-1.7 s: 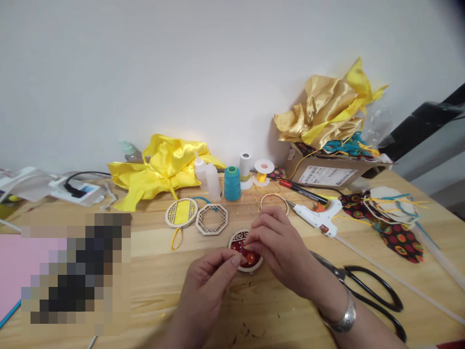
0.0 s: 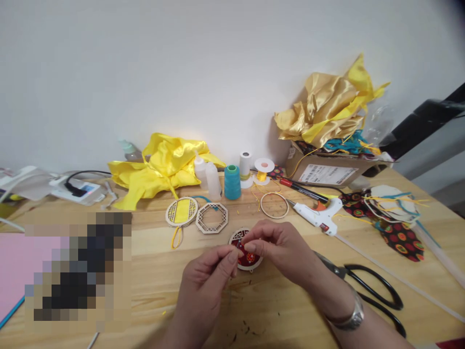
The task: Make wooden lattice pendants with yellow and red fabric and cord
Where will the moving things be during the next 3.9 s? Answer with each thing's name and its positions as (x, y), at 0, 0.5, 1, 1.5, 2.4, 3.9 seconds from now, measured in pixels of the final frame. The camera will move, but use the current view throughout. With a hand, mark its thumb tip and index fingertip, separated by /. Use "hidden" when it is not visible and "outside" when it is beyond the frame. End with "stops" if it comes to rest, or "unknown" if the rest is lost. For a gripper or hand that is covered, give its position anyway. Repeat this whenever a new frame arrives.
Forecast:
thin teal thread: (241, 250) (239, 251) (239, 251) (239, 251) (277, 227) (243, 276)
left hand: (237, 256)/(241, 262) (240, 258)/(243, 271) (242, 257)/(246, 273) (242, 257)/(246, 273) (216, 256)/(208, 235) (246, 262)/(248, 272)
right hand: (244, 245)/(242, 246) (236, 253)/(234, 249) (238, 249)/(241, 257) (239, 247)/(242, 255) (295, 210)/(298, 221) outside

